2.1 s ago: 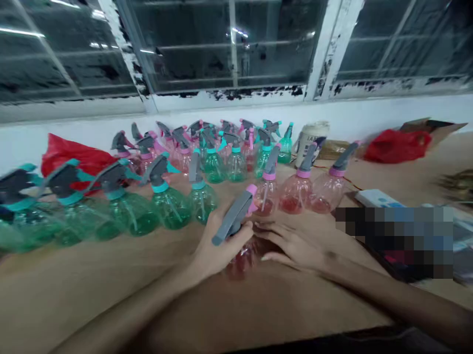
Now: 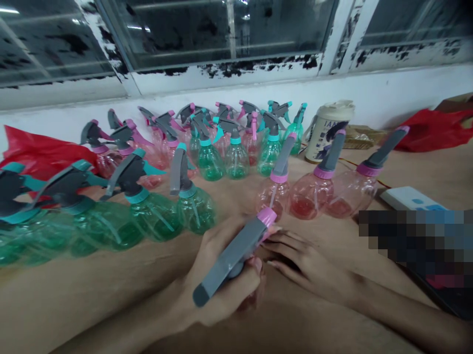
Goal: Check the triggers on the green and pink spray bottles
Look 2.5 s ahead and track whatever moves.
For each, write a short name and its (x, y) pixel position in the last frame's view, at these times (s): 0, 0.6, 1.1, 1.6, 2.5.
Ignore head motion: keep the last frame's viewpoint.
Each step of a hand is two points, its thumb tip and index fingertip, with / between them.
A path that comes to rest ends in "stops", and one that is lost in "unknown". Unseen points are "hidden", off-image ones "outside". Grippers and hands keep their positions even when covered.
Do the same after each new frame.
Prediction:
pink spray bottle with grey head: (239, 269) (239, 258) (238, 254) hidden hidden
left hand: (250, 259)/(264, 254) (251, 246)/(265, 226) (247, 239)/(256, 230) unknown

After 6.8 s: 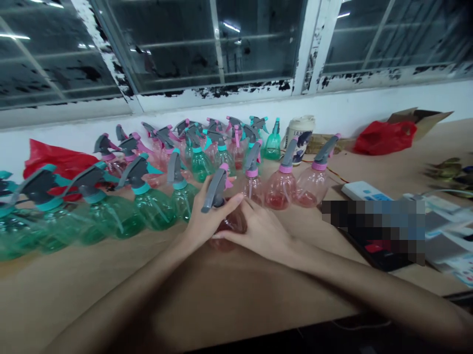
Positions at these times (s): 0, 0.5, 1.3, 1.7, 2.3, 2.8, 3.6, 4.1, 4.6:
pink spray bottle with grey head: (224, 212) (223, 201) (219, 187) stops
pink spray bottle with grey head: (252, 181) (252, 181) (252, 181) (251, 183) (253, 187) (229, 230) (209, 225) stops
left hand: (239, 194)/(228, 177) (219, 221)/(208, 193) (208, 244)/(209, 235) (212, 240)/(215, 236) (205, 246)/(210, 244) (226, 236)/(219, 198) (216, 214)/(226, 200) (211, 217)/(226, 205) (211, 217)/(227, 204)
right hand: (217, 237)/(229, 204) (222, 214)/(232, 194) (213, 199)/(226, 178) (256, 193)/(260, 183) (246, 193)/(259, 178) (224, 243)/(236, 211) (245, 234)/(242, 225) stops

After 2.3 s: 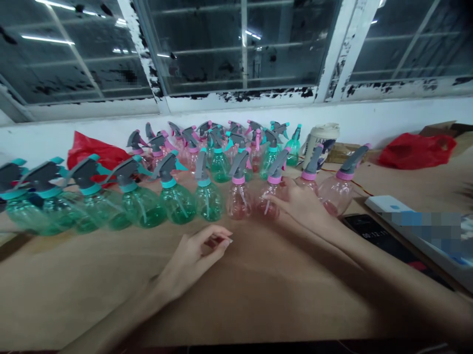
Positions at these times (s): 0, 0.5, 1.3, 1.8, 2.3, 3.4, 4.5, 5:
pink spray bottle with grey head: (272, 189) (250, 228) (232, 221) (231, 220) (230, 221) (230, 220) (227, 220) (228, 224)
left hand: (227, 241)/(231, 240) (250, 233)/(244, 196) (240, 211)/(251, 198) (236, 214)/(251, 203) (235, 214)/(252, 202) (237, 214)/(255, 202) (236, 211)/(241, 208) (239, 217)/(249, 203)
right hand: (267, 194)/(279, 181) (246, 240)/(256, 211) (263, 235)/(259, 226) (265, 236)/(256, 227) (263, 238)/(256, 226) (266, 245)/(258, 226) stops

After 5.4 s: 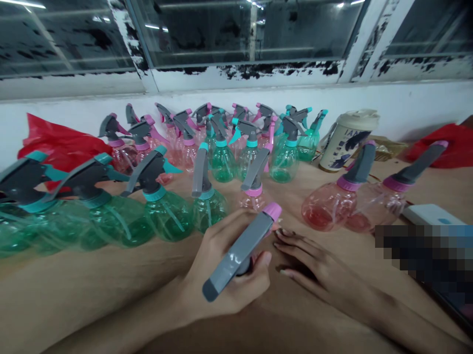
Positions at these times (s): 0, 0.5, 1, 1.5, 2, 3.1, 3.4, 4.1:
left hand: (263, 254)/(277, 242) (260, 250)/(272, 248) (262, 249)/(276, 242) (262, 253)/(278, 235) (253, 253)/(277, 239) (262, 252)/(278, 238) (264, 252)/(282, 232) (270, 242)/(270, 252)

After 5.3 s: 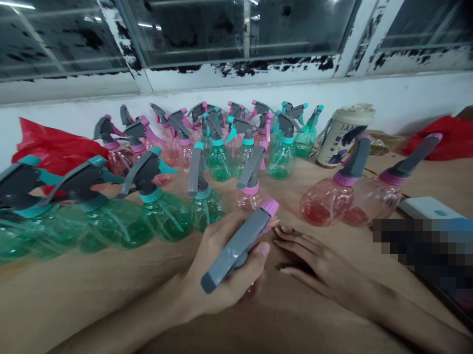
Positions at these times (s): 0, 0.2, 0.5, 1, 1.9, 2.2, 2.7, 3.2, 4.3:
pink spray bottle with grey head: (243, 259) (243, 259) (243, 260) (246, 259) (319, 231) (303, 206) (295, 192) stops
pink spray bottle with grey head: (335, 191) (335, 191) (335, 191) (335, 191) (335, 191) (335, 191) (335, 191) (335, 191) (382, 294)
left hand: (260, 246)/(271, 239) (262, 248)/(263, 247) (263, 244)/(267, 248) (267, 244)/(274, 229) (340, 245)/(322, 196) (293, 286)/(293, 241) (275, 312)/(288, 285) (285, 303)/(296, 292) (354, 300)/(328, 227)
right hand: (288, 271)/(275, 241) (287, 271)/(275, 241) (287, 271)/(274, 241) (286, 273)/(274, 242) (307, 246)/(309, 219) (294, 223)/(310, 200) (283, 204)/(306, 171) (356, 197)/(367, 175) (351, 292)/(354, 261)

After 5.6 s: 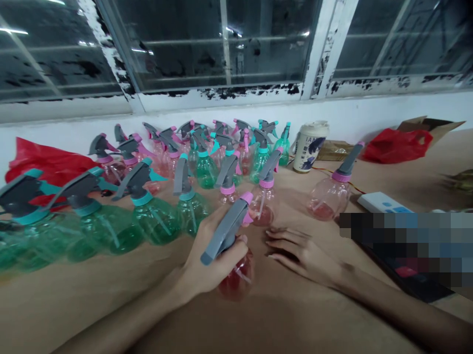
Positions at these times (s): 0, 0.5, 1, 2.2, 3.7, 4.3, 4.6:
left hand: (241, 239)/(247, 233) (244, 238)/(248, 235) (241, 240)/(253, 233) (243, 240)/(245, 243) (245, 238)/(253, 233) (245, 236)/(251, 233) (245, 235)/(250, 237)

